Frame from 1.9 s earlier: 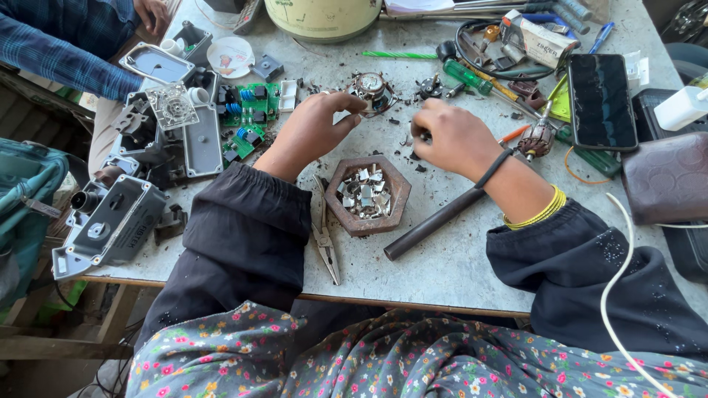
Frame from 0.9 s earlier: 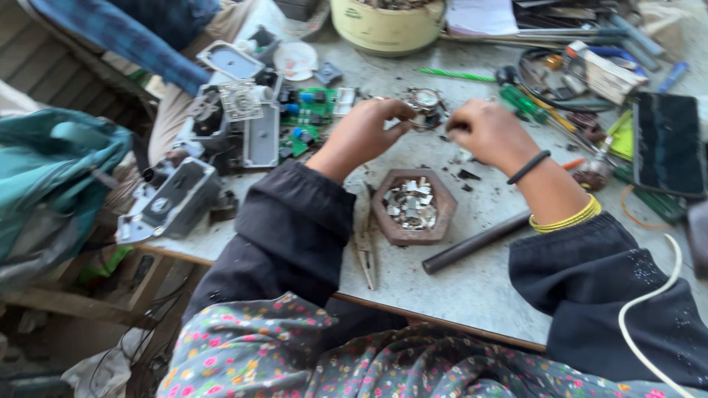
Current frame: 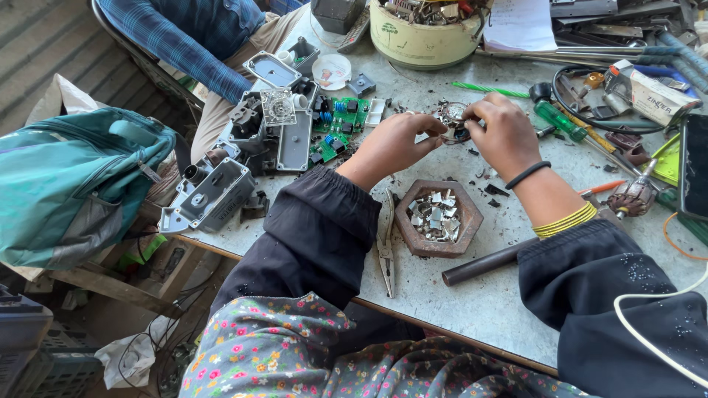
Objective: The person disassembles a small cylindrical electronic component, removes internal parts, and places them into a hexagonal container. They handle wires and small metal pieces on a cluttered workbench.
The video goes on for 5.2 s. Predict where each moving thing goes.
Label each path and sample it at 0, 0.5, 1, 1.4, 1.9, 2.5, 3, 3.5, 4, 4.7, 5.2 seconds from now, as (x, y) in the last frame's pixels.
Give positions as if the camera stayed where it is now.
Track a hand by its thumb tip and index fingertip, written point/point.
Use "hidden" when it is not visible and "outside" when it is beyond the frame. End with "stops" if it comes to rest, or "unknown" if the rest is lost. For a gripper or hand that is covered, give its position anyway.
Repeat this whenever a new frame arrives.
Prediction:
round metal motor housing: (452, 121) (456, 121) (463, 119) (469, 117) (469, 118) (475, 121) (478, 123) (493, 122) (510, 118) stops
left hand: (441, 143)/(444, 131) (441, 142)/(445, 132) (440, 141)/(445, 130) (440, 142)/(444, 130) (439, 143)/(444, 131) (436, 142)/(439, 130) (435, 143)/(438, 132) (435, 147)/(440, 136) (443, 147)/(459, 129) (433, 136)/(443, 121) (421, 110)/(430, 99)
right hand: (467, 124)/(468, 119) (470, 122)/(476, 116) (469, 127)/(473, 113) (471, 129)/(475, 111) (471, 126)/(476, 113) (482, 117)/(491, 115) (509, 116)/(511, 111) (507, 144)/(500, 142) (499, 137)/(485, 128) (494, 146)/(487, 138) (492, 176)/(475, 186)

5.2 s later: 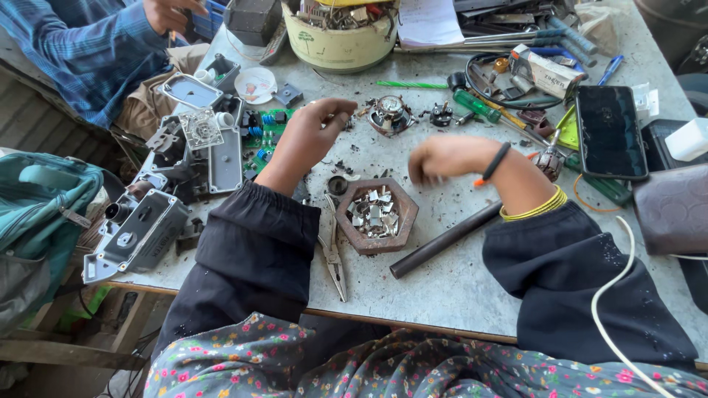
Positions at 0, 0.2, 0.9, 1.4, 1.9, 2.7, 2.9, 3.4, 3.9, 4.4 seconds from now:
small black round component with metal contacts: (440, 115) (440, 115) (440, 115) (440, 115) (434, 122) (388, 133) (381, 140) (384, 149) stops
round metal motor housing: (389, 114) (389, 114) (389, 114) (389, 114) (389, 114) (389, 114) (389, 114) (406, 120) (401, 116) (401, 116)
small black and metal contact piece: hidden hidden hidden hidden hidden hidden hidden (417, 128) (391, 132) (394, 134)
left hand: (345, 117)/(352, 106) (341, 111)/(348, 100) (379, 149)/(367, 109) (358, 133)/(348, 95) (381, 151)/(391, 120) (388, 152)/(380, 121) (381, 157)/(379, 126) (373, 148)/(377, 129) (388, 144)/(391, 120) (390, 140)/(397, 124)
right hand: (425, 169)/(412, 180) (397, 174)/(370, 166) (421, 113)/(409, 105) (454, 107)/(442, 97) (442, 111)/(441, 105) (452, 151)/(455, 139) (457, 151)/(459, 142) (423, 126)/(425, 117) (404, 144)/(402, 129) (396, 147)/(400, 133)

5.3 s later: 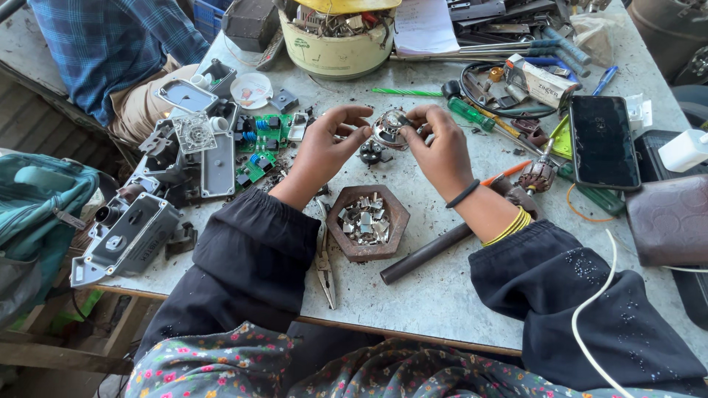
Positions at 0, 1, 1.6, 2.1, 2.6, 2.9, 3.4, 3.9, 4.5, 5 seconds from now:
small black and metal contact piece: (405, 124) (382, 134) (378, 135) (382, 134) (384, 140) (381, 132) stops
left hand: (370, 131)/(370, 112) (378, 145)/(384, 127) (377, 147)/(384, 121) (378, 145)/(383, 124) (381, 148)/(386, 131) (378, 140)/(374, 126) (374, 136)/(377, 123) (375, 137)/(378, 125) (374, 136)/(377, 123) (353, 126)/(354, 117)
right hand: (404, 131)/(411, 118) (390, 143)/(392, 133) (393, 138)/(392, 136) (393, 143)/(395, 133) (384, 151)/(383, 142) (383, 147)/(385, 138) (397, 139)/(391, 136) (393, 142)/(393, 136) stops

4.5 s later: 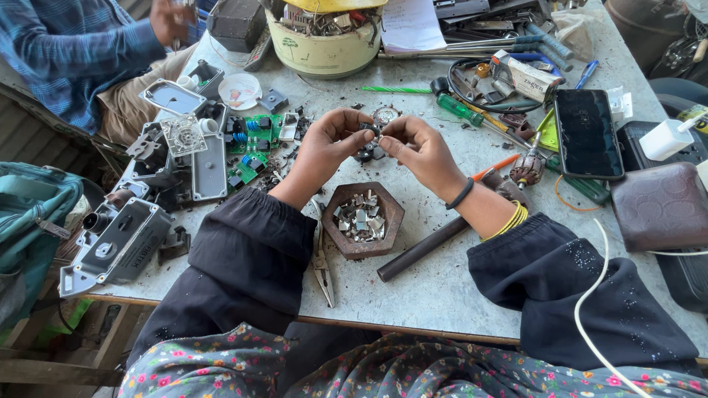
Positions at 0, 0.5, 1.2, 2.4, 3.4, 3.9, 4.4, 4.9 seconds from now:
left hand: (369, 134)/(371, 122) (348, 126)/(348, 116) (367, 136)/(368, 138) (370, 138)/(370, 139) (370, 140)/(366, 136) (365, 135)/(366, 136) (369, 139)/(371, 137) (372, 143)/(369, 141)

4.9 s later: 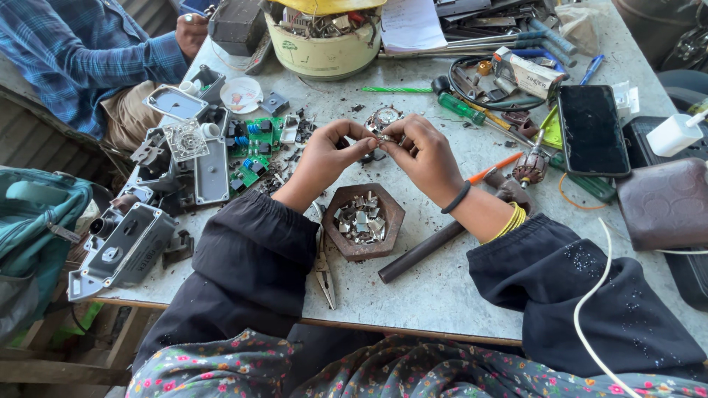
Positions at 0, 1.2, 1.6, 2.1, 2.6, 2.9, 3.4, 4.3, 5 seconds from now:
small black and metal contact piece: (379, 136) (373, 134) (372, 134) (371, 139) (375, 140) (371, 140) (387, 128) (401, 117) (396, 122)
left hand: (373, 144)/(370, 141) (291, 93)/(293, 100) (361, 143)/(356, 129) (364, 140)/(360, 135) (284, 99)/(275, 90) (360, 138)/(358, 131) (329, 108)/(329, 106) (343, 127)/(341, 114) (361, 147)/(358, 141)
right hand: (383, 145)/(388, 135) (380, 142)/(380, 142) (381, 141)/(378, 141) (382, 141)/(377, 149) (388, 136)/(379, 152) (378, 148)/(374, 146) (393, 133)/(392, 123) (407, 120)/(407, 114) (401, 128)/(398, 121)

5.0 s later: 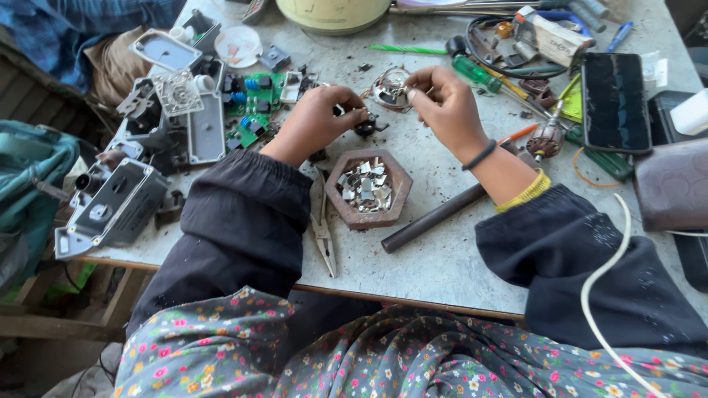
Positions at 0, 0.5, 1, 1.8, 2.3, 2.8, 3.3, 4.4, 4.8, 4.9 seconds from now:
small black round component with metal contacts: (367, 126) (366, 129) (372, 141) (371, 142) (368, 142) (368, 142) (364, 142) (370, 145) stops
brown plastic switch part: (539, 92) (539, 92) (539, 92) (539, 92) (539, 92) hidden hidden (403, 110) (377, 107) (377, 106)
left hand: (366, 116)/(362, 109) (353, 101)/(356, 90) (352, 92)/(370, 90) (247, 59)/(262, 36) (361, 132)/(369, 105) (362, 135)/(373, 124) (359, 131)/(368, 121) (384, 133)/(389, 88) (376, 120)/(383, 86) (376, 118)/(382, 86)
right hand: (410, 96)/(408, 88) (385, 126)/(382, 122) (382, 140)/(385, 126) (382, 137)/(383, 132) (461, 92)/(460, 95) (509, 73)/(505, 72) (533, 81)/(532, 78) (421, 96)/(412, 99) (401, 108)/(389, 119) (399, 111)/(389, 118)

